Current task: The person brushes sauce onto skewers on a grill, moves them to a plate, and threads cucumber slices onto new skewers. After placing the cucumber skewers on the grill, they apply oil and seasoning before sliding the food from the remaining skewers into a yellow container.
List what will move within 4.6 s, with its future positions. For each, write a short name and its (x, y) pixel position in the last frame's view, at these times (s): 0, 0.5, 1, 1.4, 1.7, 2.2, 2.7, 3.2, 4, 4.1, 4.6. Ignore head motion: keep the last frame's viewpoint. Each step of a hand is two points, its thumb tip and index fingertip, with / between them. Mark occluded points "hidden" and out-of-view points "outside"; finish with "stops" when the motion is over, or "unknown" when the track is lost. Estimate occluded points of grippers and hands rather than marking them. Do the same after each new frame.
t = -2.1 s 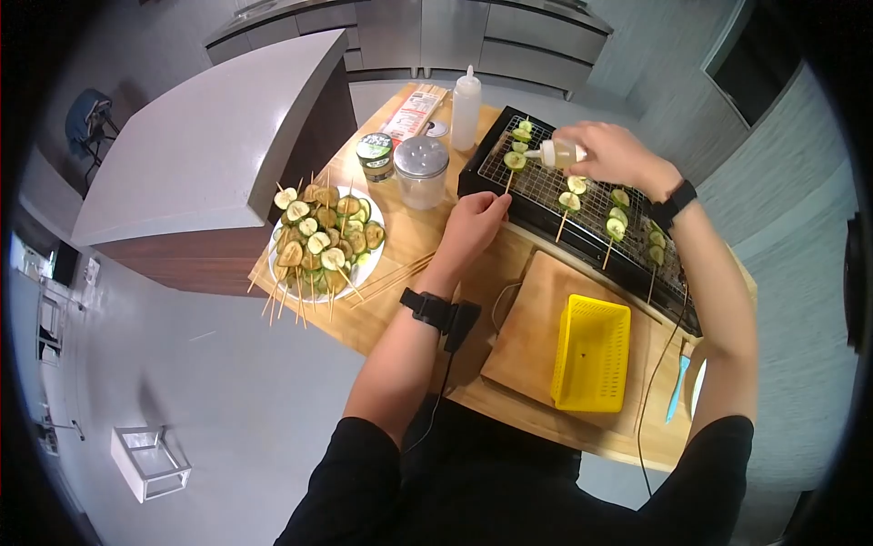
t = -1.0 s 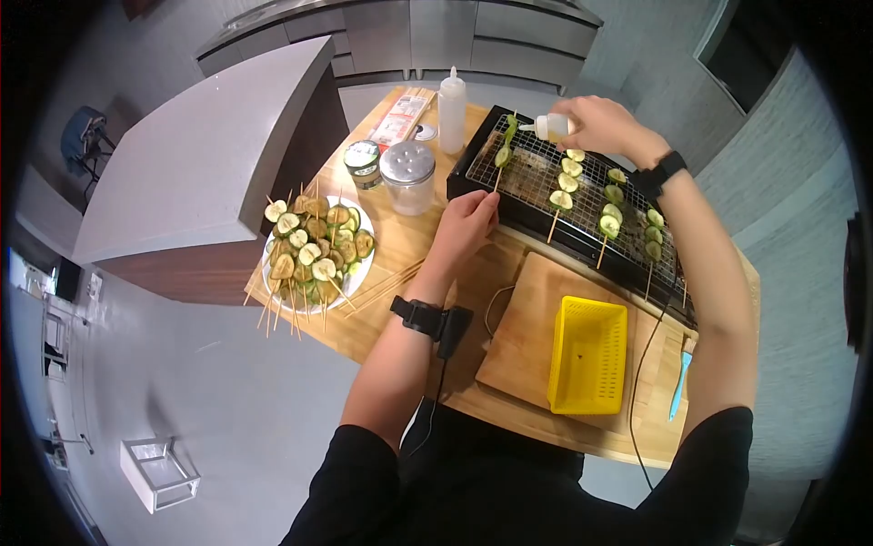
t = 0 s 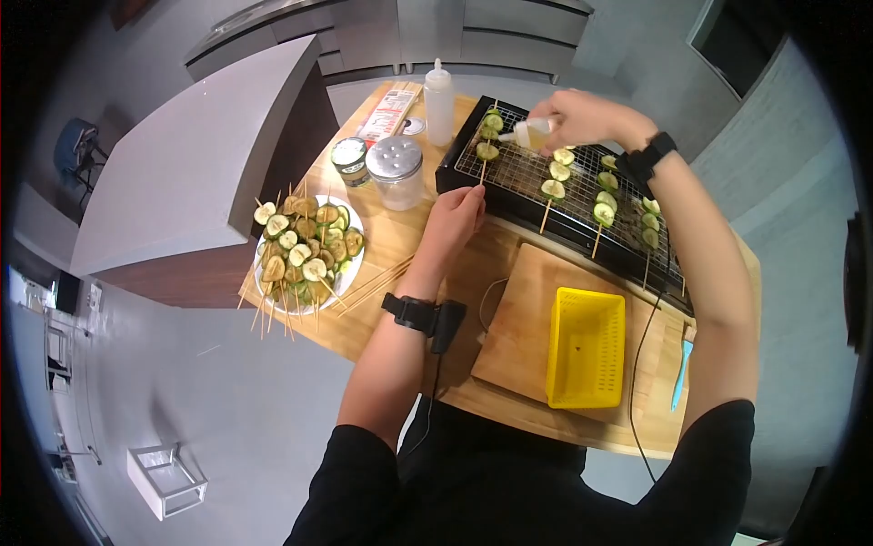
squeeze bottle of oil: (537, 132) (605, 126) (614, 180) (620, 171) (613, 154) (618, 170) (611, 177) (603, 178) (658, 176) (669, 200) (656, 202)
left hand: (482, 184)/(482, 212) (525, 228)/(511, 260) (559, 215)/(555, 245) (557, 220)/(551, 245) (557, 219)/(552, 246) (553, 209)/(552, 238) (548, 209)/(551, 241) (549, 210)/(547, 242) (547, 221)/(531, 252) (545, 232)/(523, 259) (604, 247)/(580, 257)
right hand: (548, 150)/(536, 126) (607, 149)/(607, 125) (623, 202)/(621, 179) (628, 190)/(623, 167) (621, 178)/(615, 153) (625, 196)/(617, 171) (620, 200)/(614, 175) (614, 200)/(604, 175) (659, 199)/(661, 173) (671, 224)/(670, 197) (663, 228)/(659, 201)

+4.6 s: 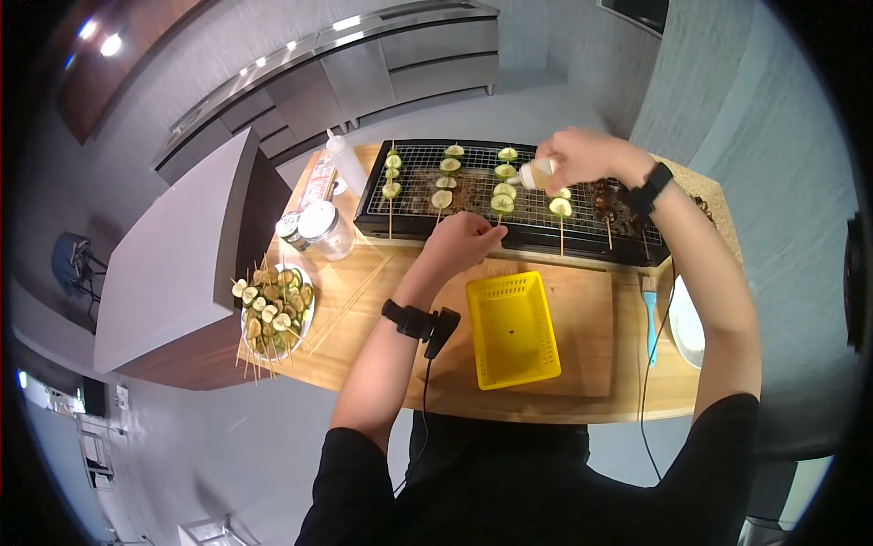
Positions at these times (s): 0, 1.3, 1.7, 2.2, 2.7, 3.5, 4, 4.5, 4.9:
squeeze bottle of oil: (542, 172) (560, 145) (551, 176) (534, 147) (564, 177) (595, 157) (603, 178) (612, 167) (616, 170)
left hand: (502, 233)/(488, 249) (492, 211)/(495, 236) (490, 220)/(488, 244) (495, 232)/(484, 250) (538, 238)/(518, 246) (569, 242)/(548, 252) (577, 247)/(552, 251) (570, 239)/(558, 249) (560, 228)/(553, 243)
right hand: (555, 193)/(548, 169) (569, 166)/(565, 144) (562, 197)/(554, 174) (545, 167)/(544, 145) (576, 200)/(570, 177) (606, 177)/(602, 157) (616, 201)/(608, 179) (623, 188)/(616, 161) (627, 192)/(620, 166)

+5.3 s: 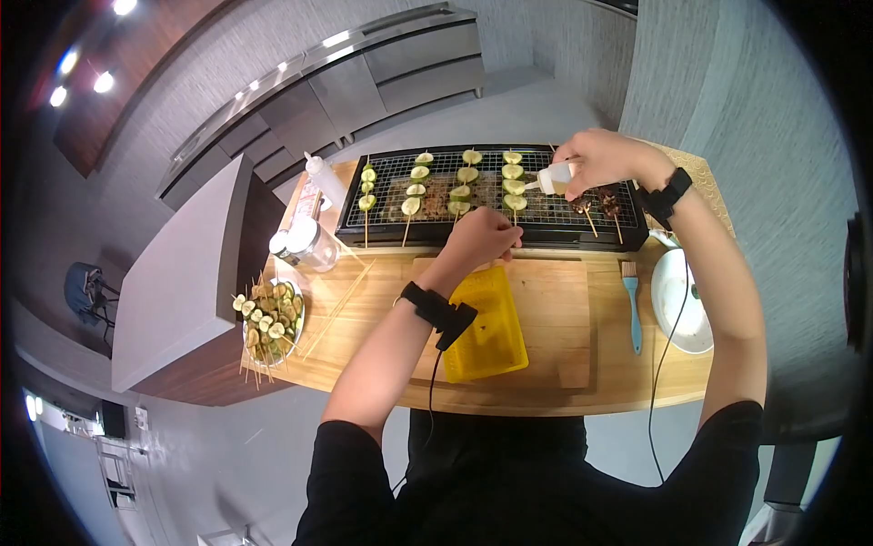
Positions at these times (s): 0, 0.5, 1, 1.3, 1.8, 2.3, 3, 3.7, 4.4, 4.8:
squeeze bottle of oil: (559, 177) (547, 150) (552, 144) (581, 150) (620, 189) (599, 159) (599, 150) (605, 182) (611, 178) (605, 141)
mushroom skewer: (581, 201) (581, 201) (581, 201) (581, 201) (581, 201) (567, 182) (570, 182) (563, 180) stops
left hand: (518, 232)/(510, 247) (520, 232)/(503, 247) (574, 241)/(563, 247) (584, 228)/(584, 238) (597, 227)/(597, 232) (579, 222)/(577, 233) (575, 218)/(579, 232) (574, 227)/(581, 235) (600, 257)/(600, 269) (626, 249)/(622, 258)
right hand: (576, 197)/(564, 173) (561, 170)/(554, 145) (567, 160)/(561, 141) (593, 168)/(590, 144) (638, 210)/(625, 184) (615, 177)/(606, 153) (612, 170)/(606, 142) (621, 203)/(611, 177) (623, 194)/(614, 173) (615, 162)/(610, 135)

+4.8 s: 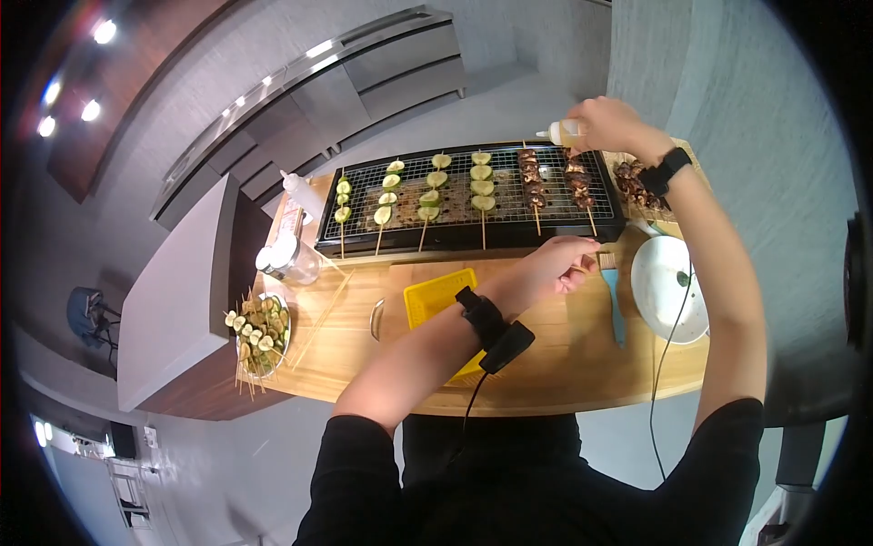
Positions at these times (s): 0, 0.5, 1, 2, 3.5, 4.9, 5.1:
squeeze bottle of oil: (570, 132) (623, 191) (615, 162) (622, 150) (574, 131) (295, 216) (292, 219)
left hand: (596, 242)/(593, 252) (599, 231)/(602, 237) (598, 226)/(604, 237) (594, 231)/(604, 241) (536, 243)/(547, 248) (311, 239)/(337, 271) (312, 239)/(338, 272)
right hand: (582, 154)/(576, 126) (640, 210)/(626, 185) (631, 181)/(620, 154) (629, 170)/(621, 141) (585, 149)/(577, 119) (292, 222)/(293, 207) (290, 227)/(293, 212)

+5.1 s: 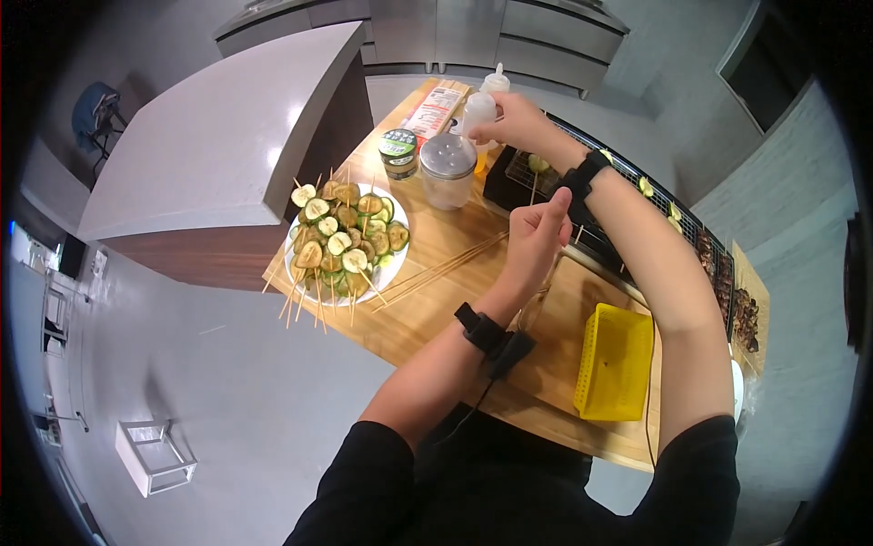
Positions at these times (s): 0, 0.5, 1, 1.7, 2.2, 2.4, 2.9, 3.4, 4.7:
pair of grilled mushroom skewers: (740, 310) (740, 310) (740, 310) (740, 310) (740, 310) (740, 310) (738, 303) (766, 308) (635, 377)
left hand: (560, 190)/(557, 246) (585, 213)/(568, 248) (611, 244)/(589, 276) (607, 237)/(586, 268) (599, 226)/(578, 260) (597, 227)/(578, 260) (604, 235)/(585, 266) (606, 238)/(587, 267) (586, 220)/(572, 249)
right hand: (472, 134)/(476, 117) (634, 187)/(631, 173) (708, 379)/(696, 382) (694, 400)/(682, 403) (748, 349)/(743, 351) (742, 333)/(741, 343) (733, 328)/(734, 332) (760, 334)/(755, 340) (645, 426)/(646, 430)

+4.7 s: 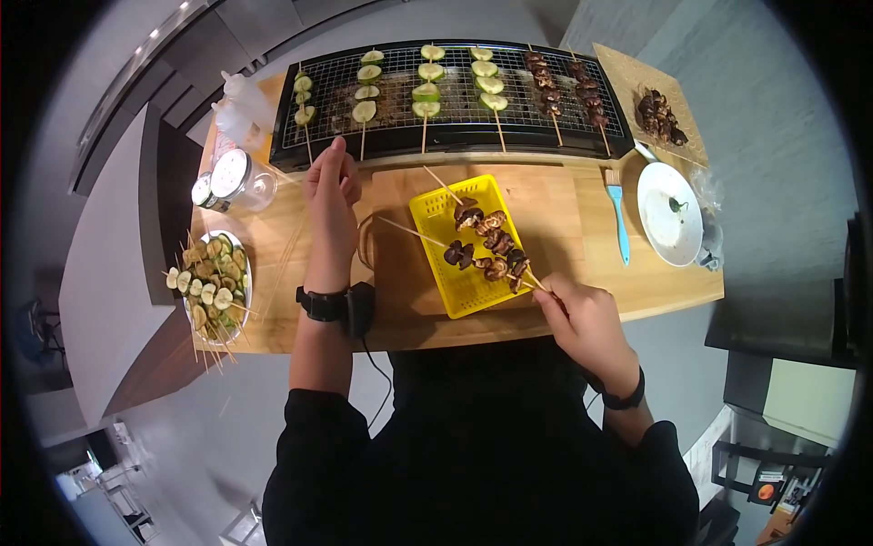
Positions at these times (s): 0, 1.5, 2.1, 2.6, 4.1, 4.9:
pair of grilled mushroom skewers: (492, 250) (586, 253) (697, 225) (674, 224) (556, 232) (566, 235)
grilled mushroom pieces: (458, 254) (486, 246) (505, 233) (519, 233) hidden hidden
grilled mushroom pieces: (492, 268) (580, 275) (690, 234) (665, 233) (550, 266) (489, 236)
left hand: (336, 143)/(341, 176) (479, 257)/(482, 239) (486, 245)/(491, 226) (574, 315)/(579, 297) (542, 274)/(556, 256) (484, 248)/(482, 232)
right hand: (543, 295)/(549, 297) (640, 293)/(633, 307) (711, 274)/(698, 284) (682, 268)/(670, 273) (595, 285)/(592, 293) (608, 295)/(609, 303)

